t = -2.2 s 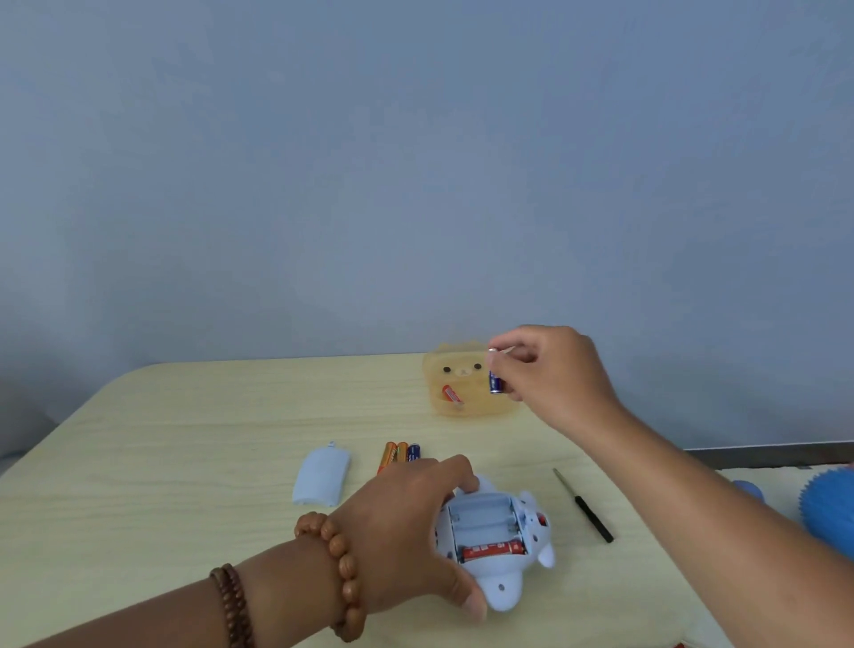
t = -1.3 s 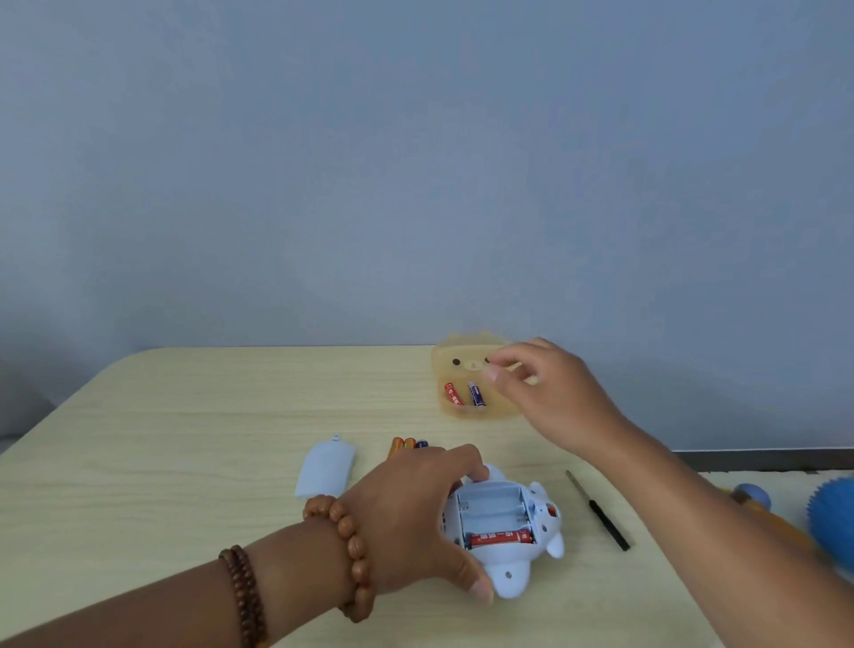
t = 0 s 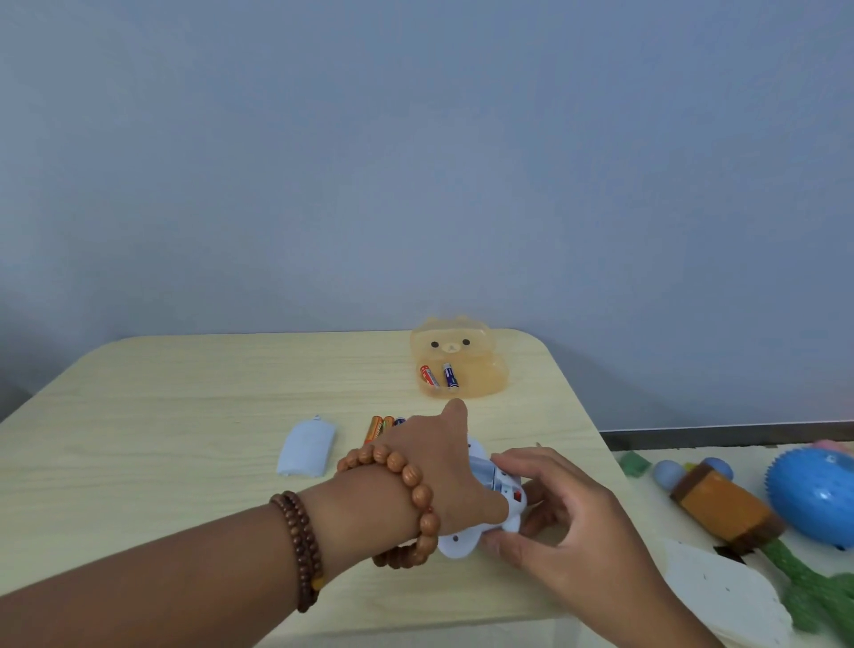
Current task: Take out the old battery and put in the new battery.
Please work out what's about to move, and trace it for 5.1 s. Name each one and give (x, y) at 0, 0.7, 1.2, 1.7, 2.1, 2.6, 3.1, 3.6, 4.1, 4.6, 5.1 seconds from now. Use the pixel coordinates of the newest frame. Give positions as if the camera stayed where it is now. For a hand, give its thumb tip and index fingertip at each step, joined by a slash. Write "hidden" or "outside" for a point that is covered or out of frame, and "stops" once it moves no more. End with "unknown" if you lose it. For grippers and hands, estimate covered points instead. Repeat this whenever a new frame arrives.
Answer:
white plastic animal toy: (478, 500) (485, 498) (495, 492) (489, 495) (469, 491) (469, 489) (469, 488) (469, 487) (469, 486) (468, 487) (471, 492)
red battery: hidden hidden hidden hidden hidden (436, 354) (440, 366) (441, 376) stops
orange battery: (374, 429) (374, 429) (374, 429) (374, 429) (374, 429) (374, 429) (374, 429) (374, 429) (374, 429) (405, 435) (437, 442)

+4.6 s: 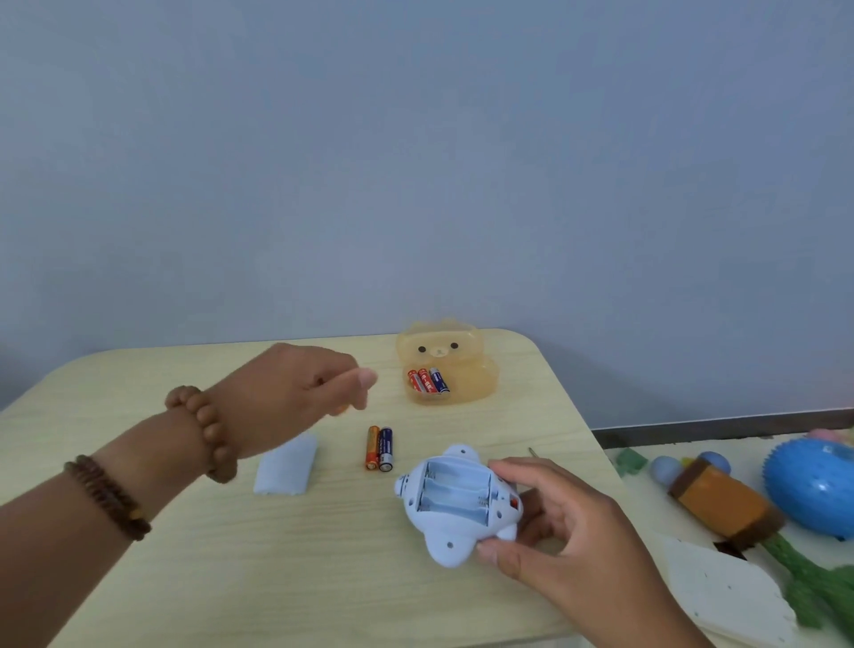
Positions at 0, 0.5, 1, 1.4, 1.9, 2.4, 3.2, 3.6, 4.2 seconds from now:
white plastic animal toy: (456, 501) (460, 506) (462, 512) (463, 518) (467, 516) (466, 519) (457, 509) (457, 507) (462, 516)
orange battery: (390, 450) (424, 455) (461, 460) (470, 482) hidden hidden (461, 487) stops
orange battery: (372, 448) hidden hidden hidden hidden hidden (373, 444) (384, 405) (458, 497)
left hand: (377, 371)/(363, 405) (481, 443)/(476, 444) (485, 463)/(475, 453) (477, 487)/(484, 478) (469, 483)/(483, 480) (479, 517)/(490, 489) (380, 472)/(391, 414) (379, 416)/(406, 411) (450, 494)/(468, 483)

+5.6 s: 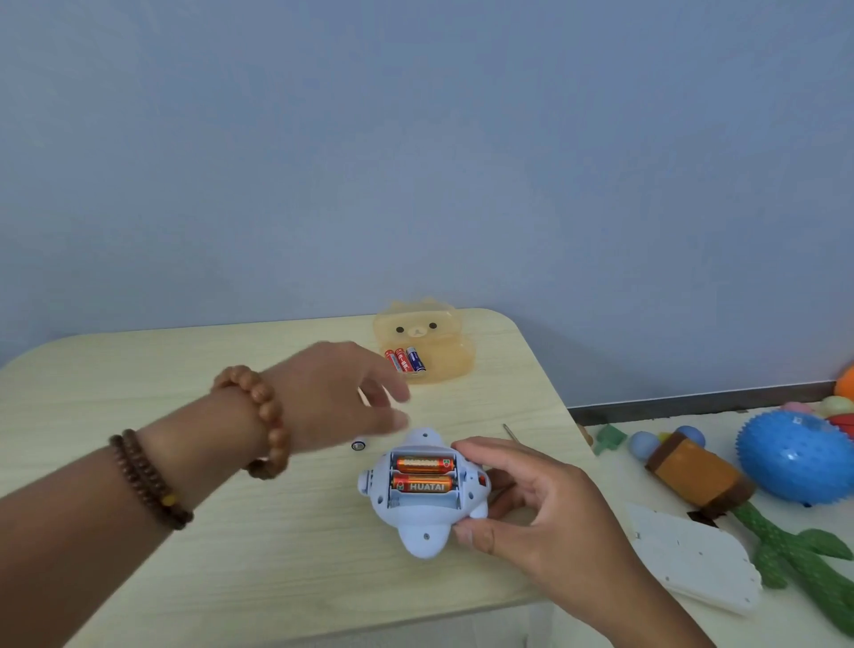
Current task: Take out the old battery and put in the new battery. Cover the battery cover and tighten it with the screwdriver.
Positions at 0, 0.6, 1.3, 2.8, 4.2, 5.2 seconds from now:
dark blue battery: (359, 442) (352, 406) hidden (425, 493) stops
white battery cover: (248, 434) (248, 434) (248, 434) (248, 434) (283, 404) (418, 468)
left hand: (408, 419)/(410, 399) (380, 421)/(371, 415) (466, 459)/(437, 464) (427, 523)/(446, 425) (289, 449)/(316, 375) (442, 512)/(487, 423)
right hand: (458, 533)/(453, 452) (458, 529)/(453, 453) (458, 527)/(453, 454) (473, 476)/(456, 441) (445, 496)/(460, 455) (452, 507)/(458, 459)

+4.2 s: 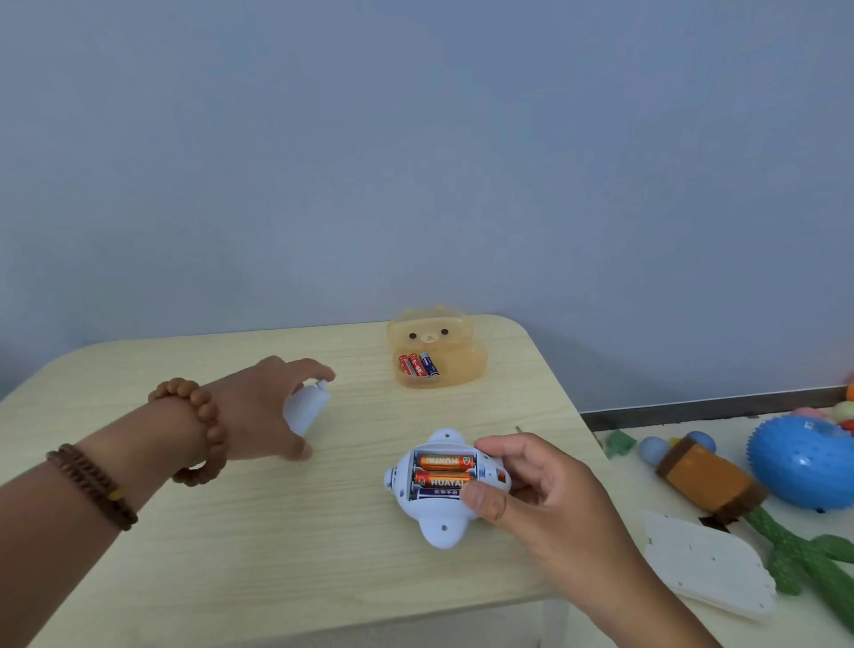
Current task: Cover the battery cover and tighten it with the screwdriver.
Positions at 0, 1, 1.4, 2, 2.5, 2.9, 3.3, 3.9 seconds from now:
white battery cover: (306, 406) (443, 464) (438, 475) (440, 473) (438, 473) (439, 473) (436, 490) (439, 480)
left hand: (309, 450)/(334, 379) (459, 510)/(502, 424) (448, 524)/(492, 438) (458, 508)/(462, 451) (462, 526)/(468, 448) (457, 527)/(461, 448) (452, 532)/(454, 457) (454, 526)/(449, 453)
right hand: (462, 494)/(475, 456) (470, 504)/(473, 459) (465, 511)/(470, 464) (466, 513)/(477, 460) (465, 521)/(475, 460) (461, 517)/(471, 456) (463, 524)/(467, 454) (459, 513)/(469, 452)

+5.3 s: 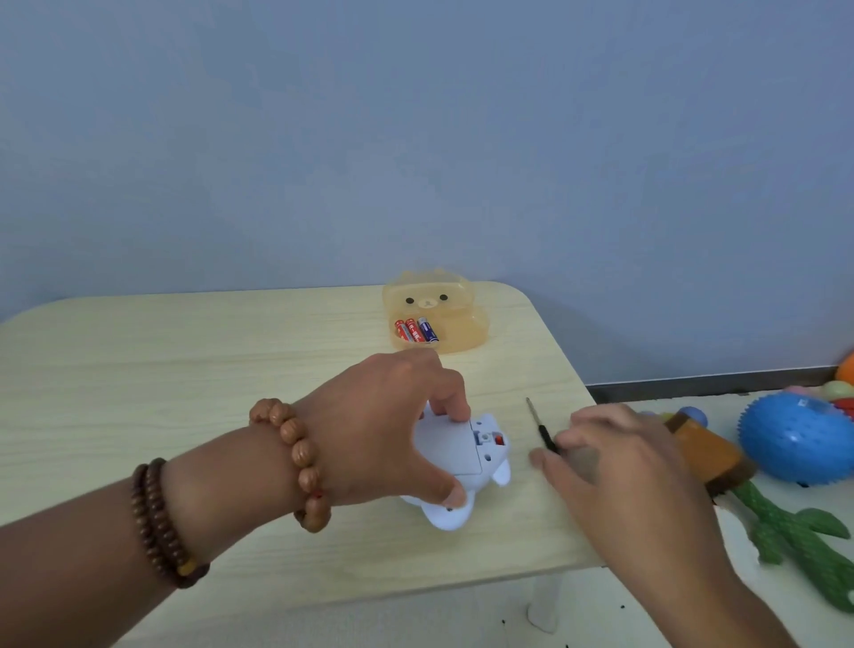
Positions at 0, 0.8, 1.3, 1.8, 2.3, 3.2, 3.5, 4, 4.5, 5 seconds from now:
black-handled screwdriver: (544, 434) (541, 425) (516, 421) (517, 418) (515, 422) (512, 420) (520, 406) (509, 426) (516, 422) (510, 427)
left hand: (469, 495)/(466, 419) (477, 496)/(475, 421) (485, 496)/(485, 422) (483, 495)/(486, 422) (483, 496)/(485, 425) (484, 494)/(484, 420) stops
right hand: (533, 457)/(554, 463) (568, 423)/(564, 435) (517, 382)/(514, 406) (520, 398)/(460, 359) (500, 394)/(462, 357) (519, 405)/(437, 331) (484, 403)/(437, 340) (478, 398)/(455, 359) (493, 388)/(464, 343) (497, 403)/(469, 387)

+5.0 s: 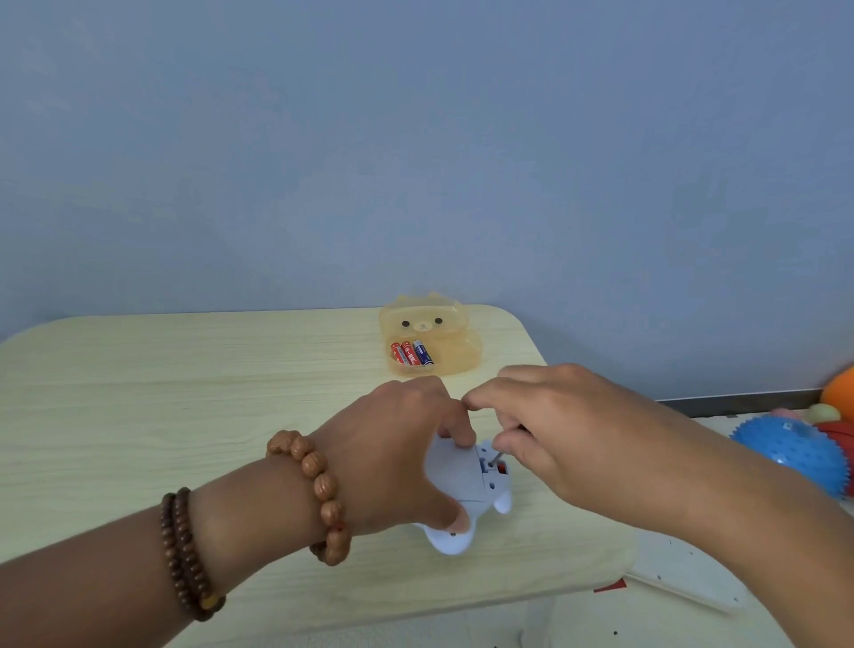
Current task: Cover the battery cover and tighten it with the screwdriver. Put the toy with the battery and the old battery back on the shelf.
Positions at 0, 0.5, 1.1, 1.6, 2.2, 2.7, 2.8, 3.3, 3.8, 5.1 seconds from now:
white plastic animal toy: (458, 488) (453, 487) (449, 486) (439, 459) (369, 424) (302, 341) stops
black-handled screwdriver: (502, 452) (564, 445) (541, 462) stops
translucent yellow bear box: (430, 337) (430, 337) (430, 337) (430, 337) (430, 337) (430, 337) (430, 337) (430, 337) (427, 329) (424, 380)
left hand: (475, 517)/(473, 442) (466, 519)/(466, 441) (464, 515)/(463, 443) (454, 506)/(462, 388) (354, 460)/(389, 383) (298, 366)/(304, 318) (300, 362)/(305, 315) (296, 359)/(299, 307) (288, 349)/(285, 311) (432, 403)/(411, 374)
right hand: (489, 429)/(462, 413) (545, 445)/(543, 432) (531, 470)/(511, 426) (480, 444)/(466, 431) (401, 462)/(395, 396) (336, 349)/(331, 323) (336, 351)/(331, 321) (453, 300)/(465, 291) (472, 311)/(463, 293) (462, 420)/(452, 371)

